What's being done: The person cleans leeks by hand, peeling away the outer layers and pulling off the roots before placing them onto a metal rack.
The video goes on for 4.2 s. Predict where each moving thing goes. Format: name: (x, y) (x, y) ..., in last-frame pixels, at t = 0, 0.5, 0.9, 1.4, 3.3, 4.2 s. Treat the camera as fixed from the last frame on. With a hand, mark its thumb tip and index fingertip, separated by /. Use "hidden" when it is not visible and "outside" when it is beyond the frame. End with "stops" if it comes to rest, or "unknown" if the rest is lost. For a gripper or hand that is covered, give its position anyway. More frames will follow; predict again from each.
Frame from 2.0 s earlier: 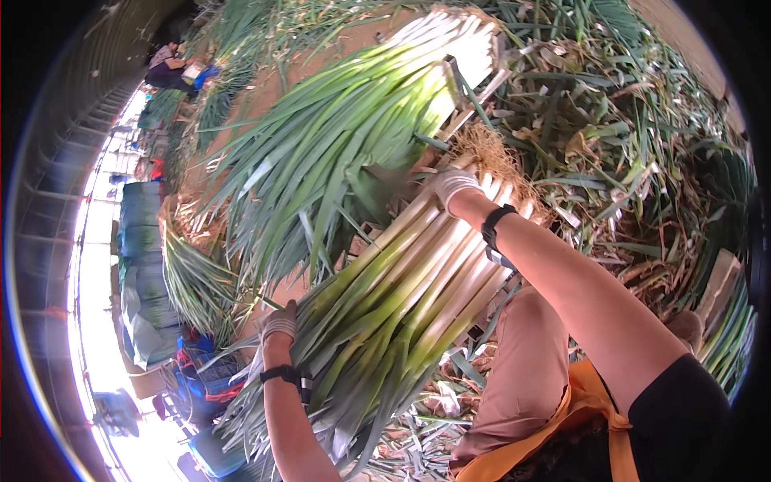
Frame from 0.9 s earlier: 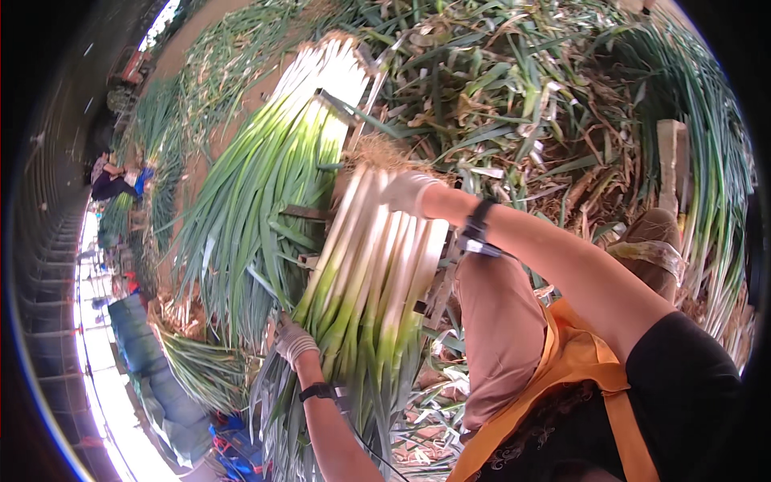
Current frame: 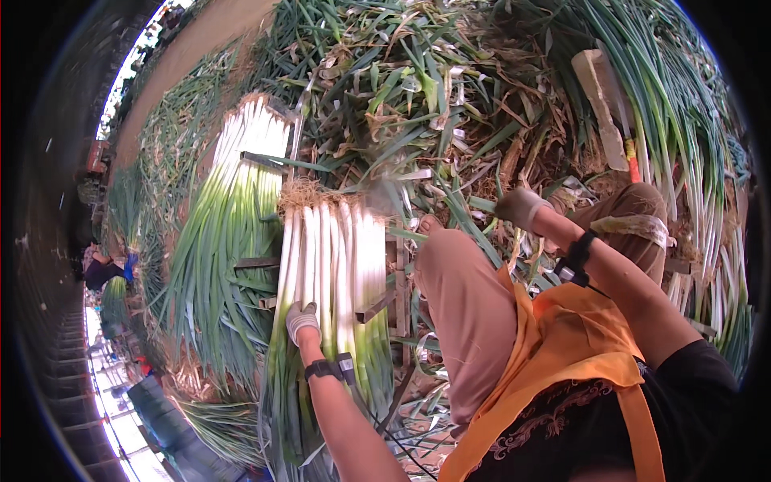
left hand: (314, 304)/(304, 302) (320, 311)/(310, 309) (321, 307)/(311, 305) (320, 309)/(312, 308) (323, 427)/(309, 411) (336, 379)/(311, 369)
right hand: (504, 220)/(498, 215) (312, 272)/(329, 271) (322, 240)/(325, 247) (312, 271)/(321, 283) (531, 244)/(530, 242) (546, 252)/(544, 246)

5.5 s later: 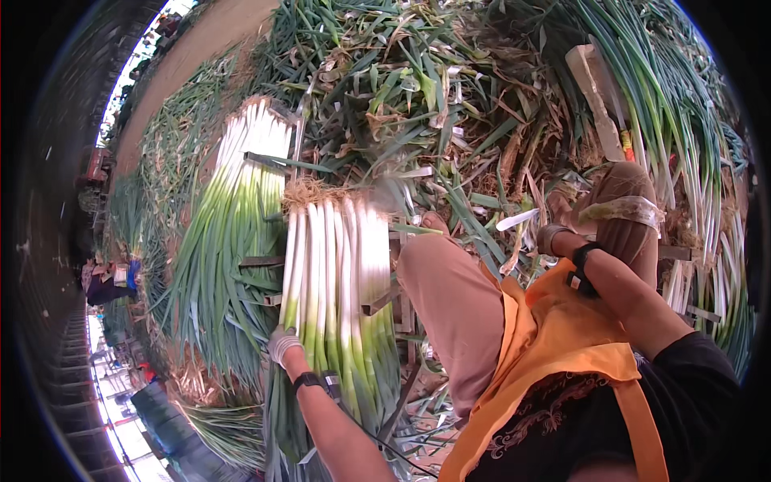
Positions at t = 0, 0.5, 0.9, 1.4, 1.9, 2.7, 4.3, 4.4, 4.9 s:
single leek with long green leaves: hidden hidden hidden (520, 134) (503, 137) (515, 116) (596, 166) (588, 175) (598, 134)
left hand: (292, 330)/(281, 329) (297, 324)/(290, 328) (296, 328)/(289, 326) (302, 249)/(293, 240) (447, 170)/(444, 159) (458, 176)/(453, 170) (523, 187)/(536, 197) (530, 179)/(545, 189) (521, 156)/(527, 137)
right hand: (539, 253)/(544, 245) (541, 253)/(546, 248) (537, 258)/(542, 254) (531, 257)/(533, 256) (505, 180)/(506, 179) (501, 154)/(496, 158) (575, 262)/(569, 268) (559, 275)/(562, 279) (573, 279)/(575, 268)

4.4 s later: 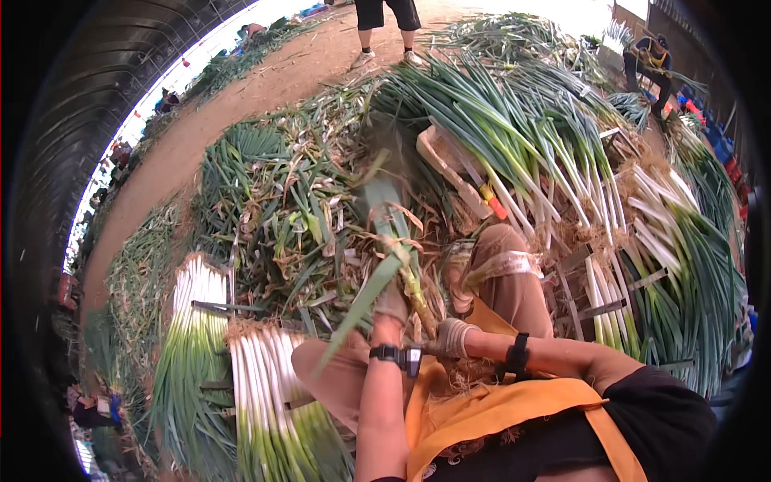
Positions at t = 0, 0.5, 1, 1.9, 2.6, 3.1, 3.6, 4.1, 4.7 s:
single leek with long green leaves: (400, 259) (362, 235) (358, 199) (302, 220) (247, 276) (287, 284) (336, 286) (337, 289) (179, 298)
left hand: (389, 277)/(408, 278) (336, 271)/(345, 253) (358, 245)/(367, 242) (386, 296)/(378, 285) (231, 248)/(235, 241) (275, 257)/(286, 259) (323, 257)/(334, 263) (332, 262)/(334, 268) (148, 293)/(161, 283)
right hand: (419, 342)/(433, 344) (431, 341)/(434, 332) (416, 295)/(424, 284) (403, 314)/(399, 300) (417, 314)/(422, 309) (351, 330)/(342, 301) (386, 330)/(388, 314) (407, 341)/(402, 324) (457, 320)/(451, 317)

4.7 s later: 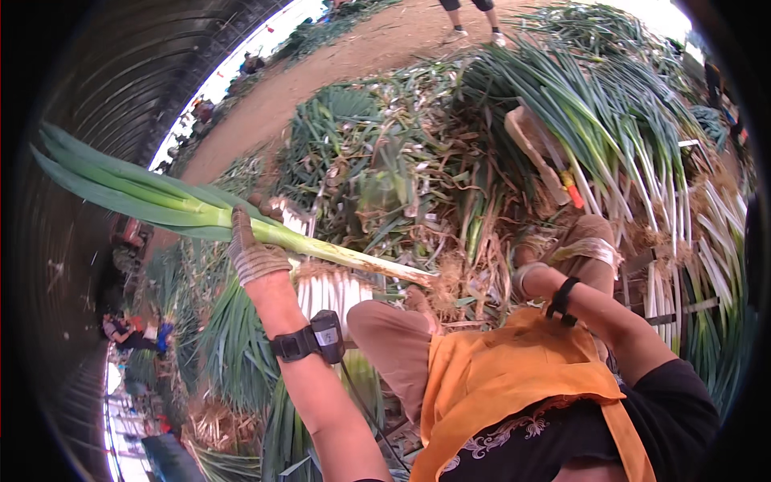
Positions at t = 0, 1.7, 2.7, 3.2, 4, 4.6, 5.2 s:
single leek with long green leaves: (259, 229) (355, 241) (284, 240) (354, 238) (388, 242) (290, 259) (318, 279)
left hand: (233, 218)/(245, 212) (331, 225)/(337, 186) (261, 218)/(272, 216) (335, 229)/(340, 206) (379, 225)/(389, 219) (261, 230)/(276, 235) (288, 269)/(301, 272)
right hand: (515, 294)/(510, 290) (435, 255)/(427, 256) (413, 296)/(399, 244) (437, 302)/(438, 284) (469, 326)/(471, 311) (532, 322)/(537, 317) (487, 302)/(466, 311)

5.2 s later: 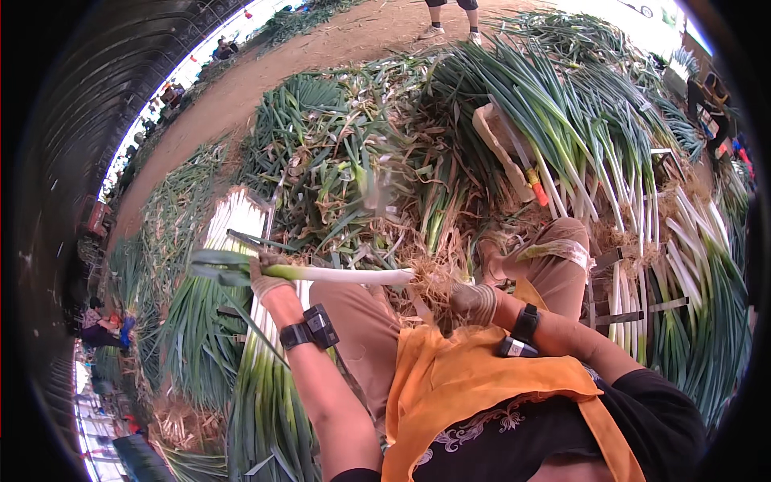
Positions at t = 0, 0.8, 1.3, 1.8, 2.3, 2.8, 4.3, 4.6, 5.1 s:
single leek with long green leaves: (275, 271) (305, 283) (309, 269) (251, 254) (308, 270) (262, 289) (289, 274) (256, 276) (291, 248)
left hand: (245, 260)/(258, 264) (279, 272)/(294, 269) (277, 269)/(296, 243) (207, 264)/(217, 222) (235, 282)/(261, 242) (206, 320)/(208, 290) (265, 257)/(272, 243) (227, 261)/(240, 247) (271, 250)/(284, 228)
right hand: (447, 297)/(425, 306) (591, 206)/(584, 202) (410, 340)/(394, 322) (482, 281)/(474, 271) (421, 303)/(414, 282) (507, 195)/(504, 187) (385, 316)/(379, 313) (428, 305)/(429, 308) (382, 323)/(374, 308)

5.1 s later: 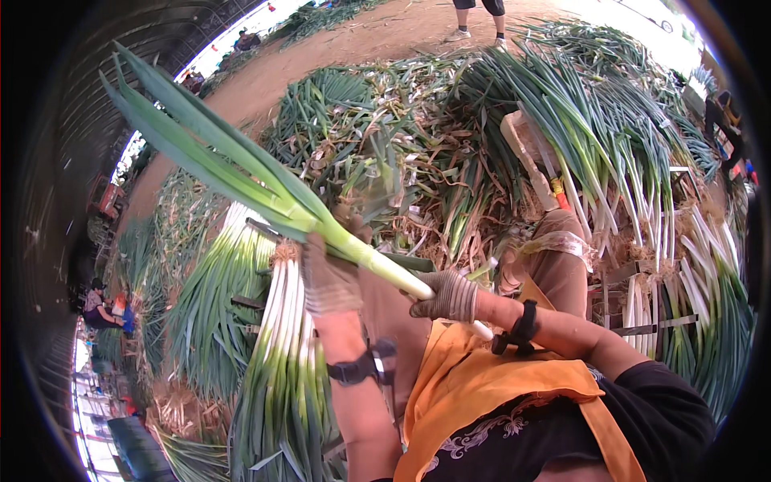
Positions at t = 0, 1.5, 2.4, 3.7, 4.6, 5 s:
single leek with long green leaves: (331, 235) (340, 243) (235, 260) (328, 257) (298, 242) (339, 243)
left hand: (315, 234)/(326, 213) (342, 234)/(341, 213) (191, 243)/(212, 217) (336, 246)/(321, 243) (292, 224)/(293, 226) (338, 228)/(329, 220)
right hand: (415, 320)/(407, 304) (432, 311)/(431, 298) (484, 295)/(486, 282) (433, 338)/(432, 327) (508, 295)/(503, 286) (447, 338)/(439, 328)

